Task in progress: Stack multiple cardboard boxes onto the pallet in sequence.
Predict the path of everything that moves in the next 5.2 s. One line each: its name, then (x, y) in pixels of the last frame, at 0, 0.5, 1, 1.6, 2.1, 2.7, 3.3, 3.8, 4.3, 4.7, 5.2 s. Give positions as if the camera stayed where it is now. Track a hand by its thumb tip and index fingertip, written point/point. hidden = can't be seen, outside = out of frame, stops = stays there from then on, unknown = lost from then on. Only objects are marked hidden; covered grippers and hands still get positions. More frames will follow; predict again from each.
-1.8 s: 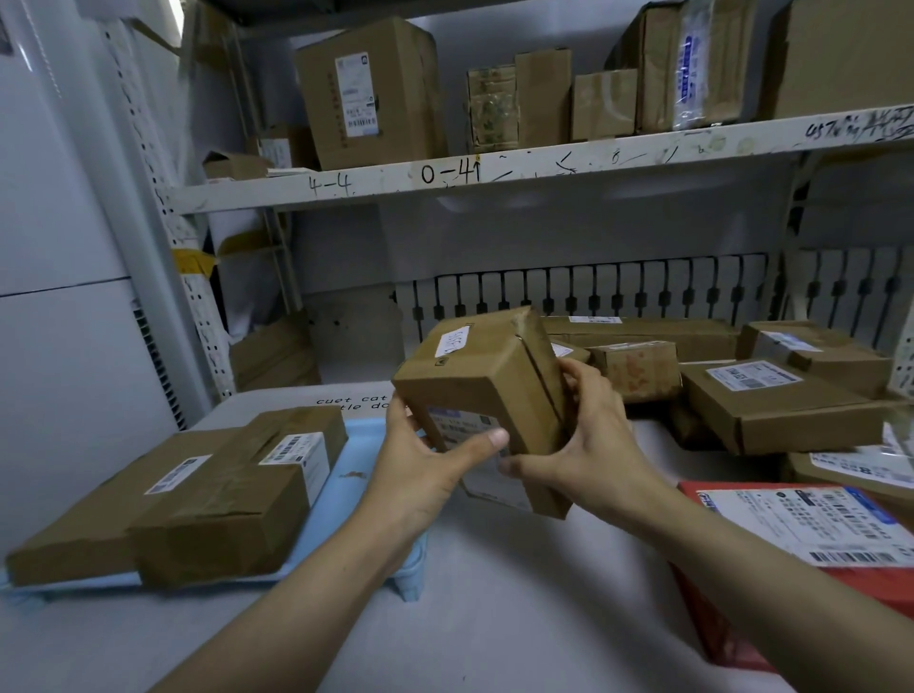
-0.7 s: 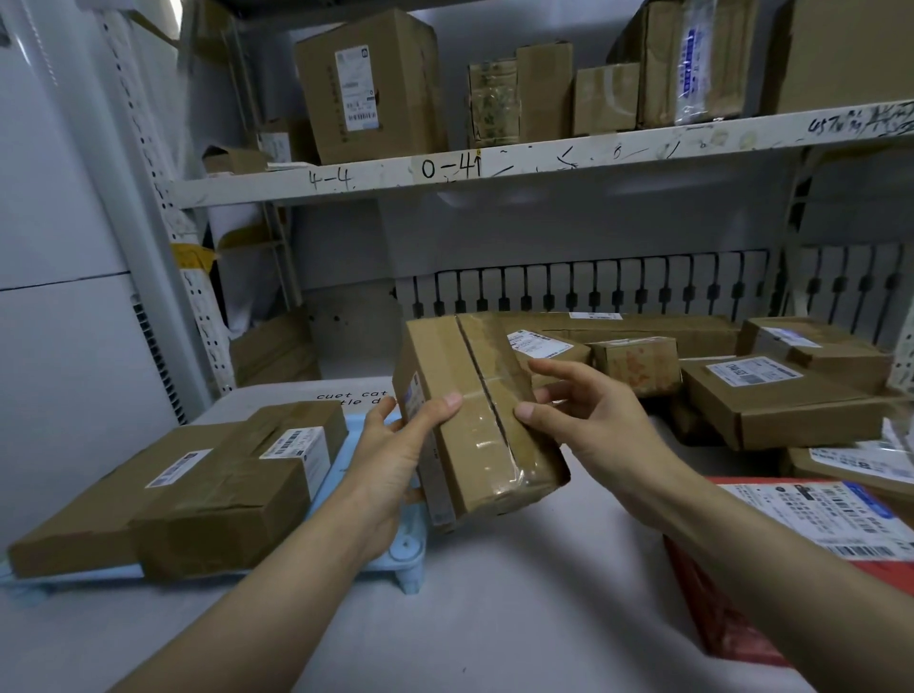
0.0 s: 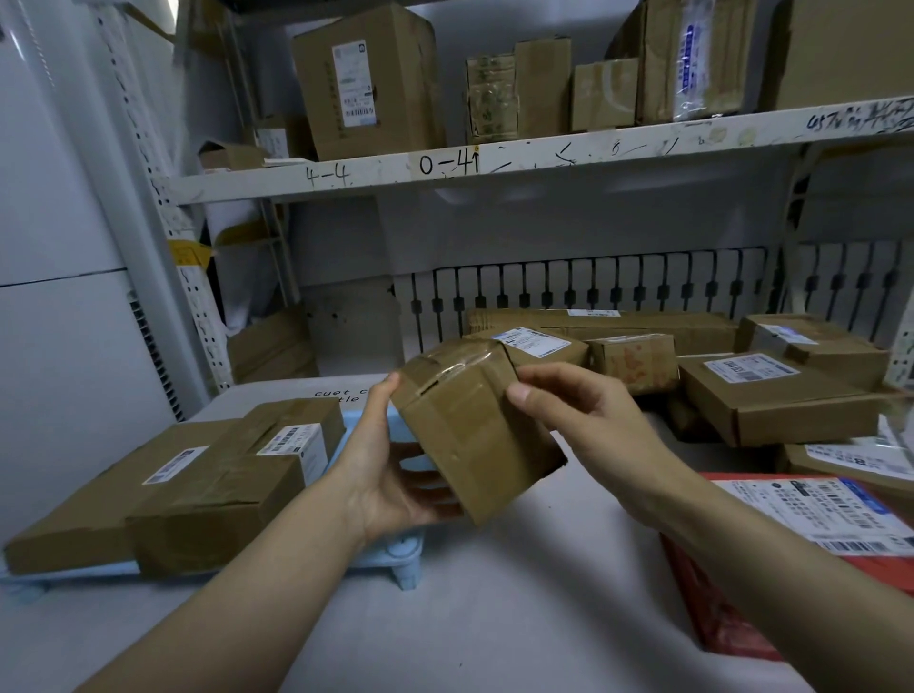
brown cardboard box with 1-3315 sticker: (477, 426) (474, 399) (486, 403) (498, 423) (496, 421) (479, 423) (483, 432) (481, 418) (472, 414) (461, 428) (482, 418)
left hand: (409, 377)/(457, 440) (411, 368)/(473, 432) (419, 366)/(463, 415) (486, 412)/(466, 376) (482, 403)/(447, 401) (439, 370)/(455, 415) (437, 402)/(442, 414) (442, 389)/(422, 369) (376, 360)/(427, 386) (414, 416)/(427, 404) (425, 484)/(432, 398)
right hand: (514, 387)/(505, 378) (511, 389)/(509, 368) (506, 415)/(517, 348) (537, 366)/(528, 361) (531, 381)/(535, 351) (497, 399)/(503, 360) (534, 367)/(512, 389) (512, 385)/(505, 410) (513, 483)/(529, 367) (543, 441)/(518, 388) (530, 426)/(544, 357)

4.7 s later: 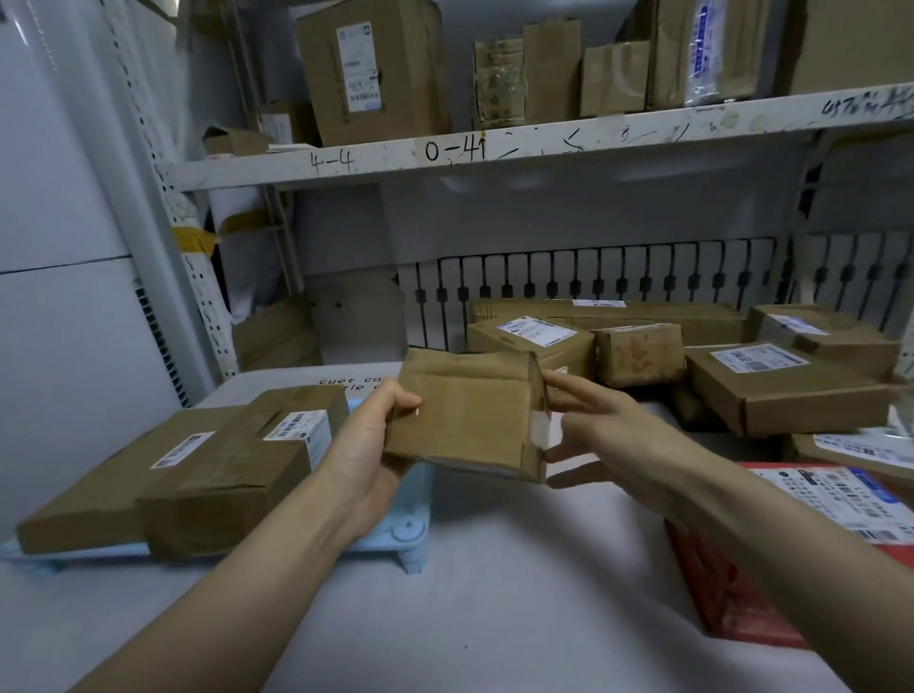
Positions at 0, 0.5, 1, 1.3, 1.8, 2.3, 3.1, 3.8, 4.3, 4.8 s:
brown cardboard box with 1-3315 sticker: (468, 413) (491, 404) (489, 404) (464, 407) (454, 411) (454, 399) (115, 367) (118, 432) (146, 431) (146, 431)
left hand: (421, 402)/(434, 390) (432, 470)/(439, 385) (430, 449)/(435, 386) (400, 410)/(426, 374) (388, 377)/(414, 369) (411, 389)/(410, 346) (39, 334)/(89, 343) (55, 389)/(97, 422) (155, 310)/(150, 305) (502, 402)/(499, 405)
right hand: (550, 428)/(525, 375) (537, 413)/(551, 344) (527, 408)/(534, 352) (498, 466)/(508, 343) (507, 493)/(501, 334) (519, 274)/(476, 337) (150, 315)/(171, 361) (122, 379)/(157, 396) (315, 337)/(317, 359) (550, 362)/(559, 374)

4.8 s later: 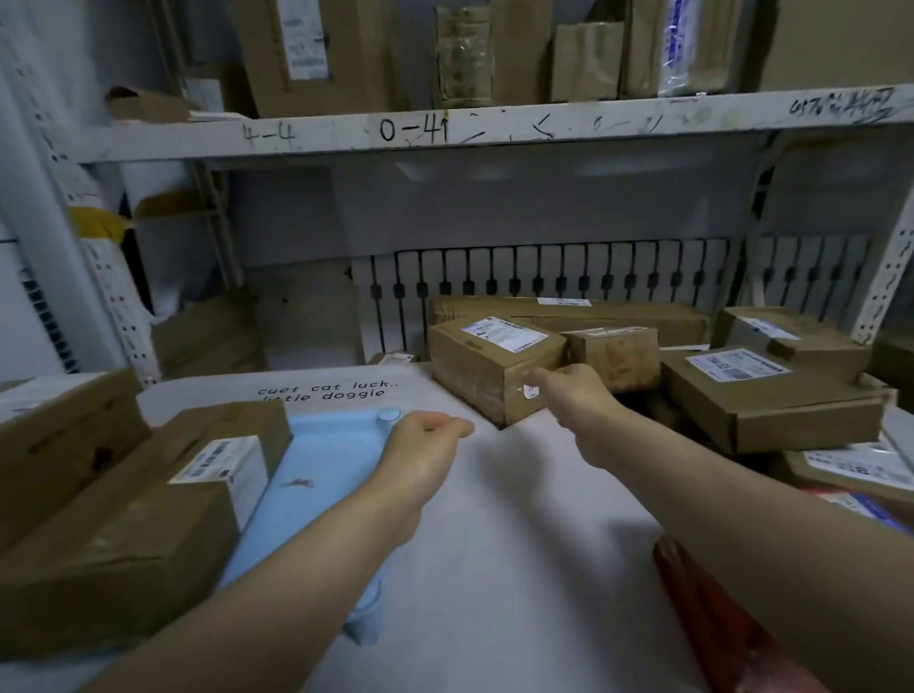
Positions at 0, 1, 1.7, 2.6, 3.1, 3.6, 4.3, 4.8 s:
brown cardboard box with K-9575 sticker: (496, 367) (488, 379) (513, 458) (486, 407) (478, 387) (481, 388) (509, 414) (492, 426)
left hand: (470, 424)/(466, 429) (486, 343)/(506, 362) (487, 431)/(496, 451) (438, 489)/(445, 429) (452, 452)/(430, 401) (521, 439)/(419, 353) (520, 410)/(461, 373) (456, 385)/(461, 420)
right hand: (523, 374)/(531, 387) (488, 350)/(529, 332) (520, 406)/(550, 428) (567, 489)/(579, 390) (554, 470)/(589, 378) (531, 459)/(586, 370) (556, 384)/(566, 354) (552, 377)/(554, 354)

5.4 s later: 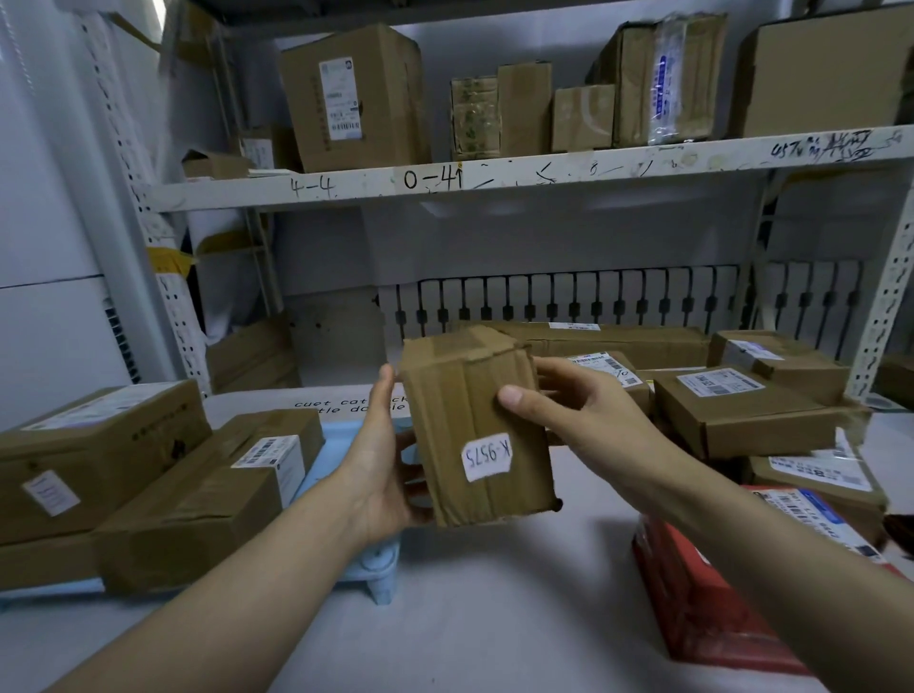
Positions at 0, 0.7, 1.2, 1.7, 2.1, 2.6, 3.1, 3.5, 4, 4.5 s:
brown cardboard box with K-9575 sticker: (477, 426) (498, 395) (495, 416) (491, 415) (507, 428) (505, 416) (522, 412) (509, 409) (502, 424) (506, 425)
left hand: (399, 367)/(471, 433) (454, 396)/(459, 423) (451, 385)/(480, 425) (474, 389)/(432, 398) (462, 415)/(436, 397) (468, 435)/(446, 391) (446, 472)/(448, 429) (440, 466)/(445, 420) (425, 437)/(424, 411) (484, 416)/(470, 424)
right hand: (510, 393)/(501, 359) (540, 357)/(547, 336) (573, 332)/(541, 364) (542, 401)/(534, 404) (581, 452)/(560, 443) (582, 453)/(556, 449) (575, 449)/(572, 406) (571, 440)/(571, 399) (549, 408)/(555, 384) (545, 397)/(552, 367)

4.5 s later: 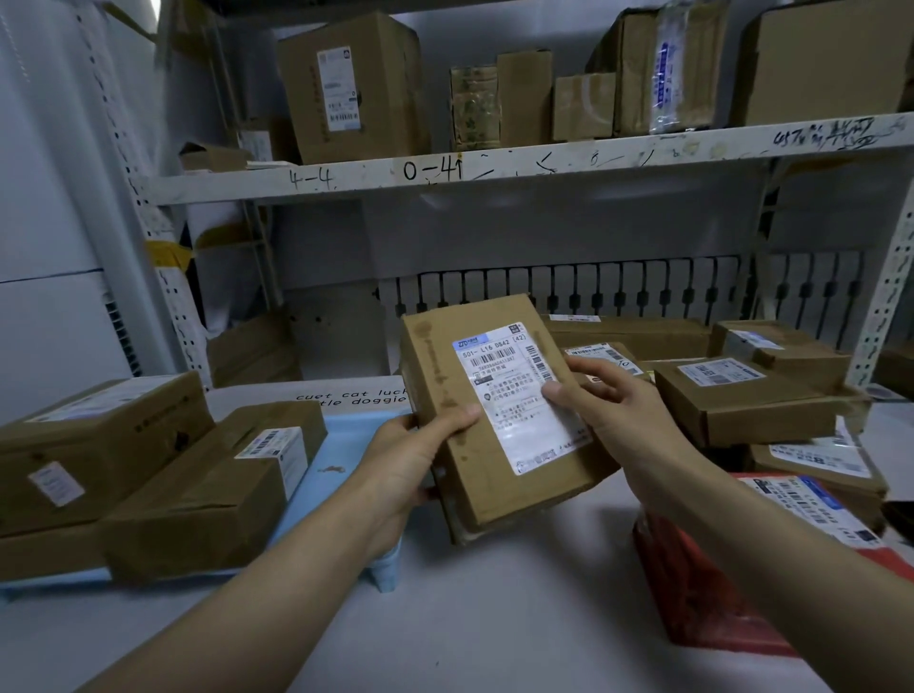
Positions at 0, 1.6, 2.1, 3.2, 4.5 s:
brown cardboard box with K-9575 sticker: (507, 414) (452, 414) (454, 402) (198, 360) (292, 418)
left hand: (486, 405)/(471, 414) (378, 370)/(433, 392) (437, 350)/(427, 371) (119, 322)/(177, 355) (443, 404)/(436, 393)
right hand: (546, 387)/(553, 356) (534, 365)/(510, 351) (471, 381)/(499, 376) (299, 292)/(287, 342) (503, 401)/(510, 417)

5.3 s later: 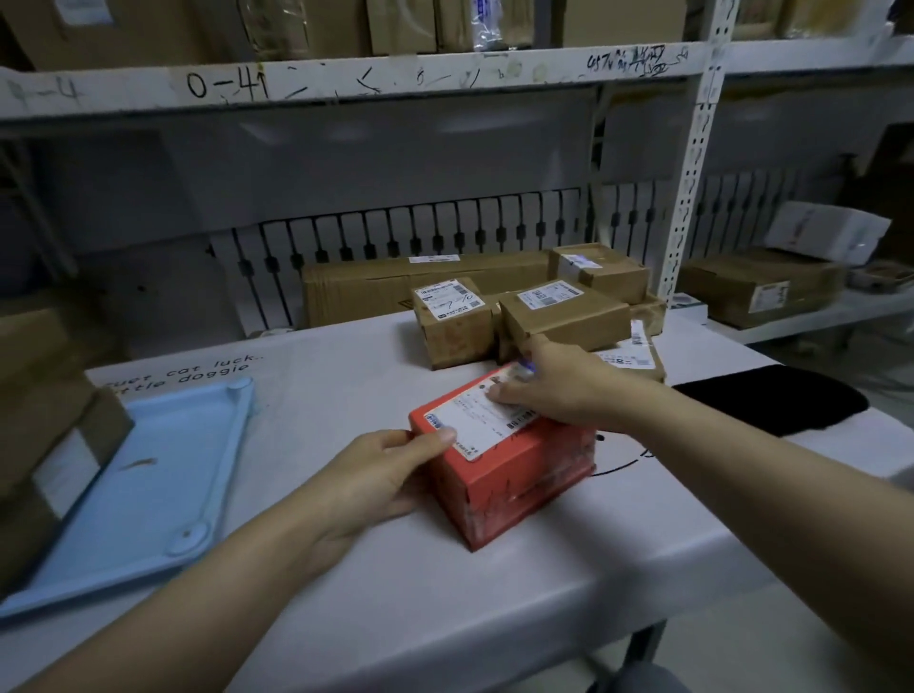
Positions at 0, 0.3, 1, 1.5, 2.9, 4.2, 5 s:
red box with shipping label: (503, 450) (402, 448) (381, 447) (335, 411) (310, 394) (315, 421) (339, 406)
left hand: (456, 437)/(456, 450) (375, 442)/(377, 479) (371, 423)/(361, 427) (314, 471)/(317, 386) (275, 397)/(307, 396) (263, 378)/(297, 384) (296, 396)/(278, 365)
right hand: (488, 387)/(522, 359) (422, 389)/(421, 343) (404, 405)/(414, 436) (382, 444)/(383, 330) (372, 382)/(376, 346) (369, 343)/(367, 402) (436, 386)/(407, 390)

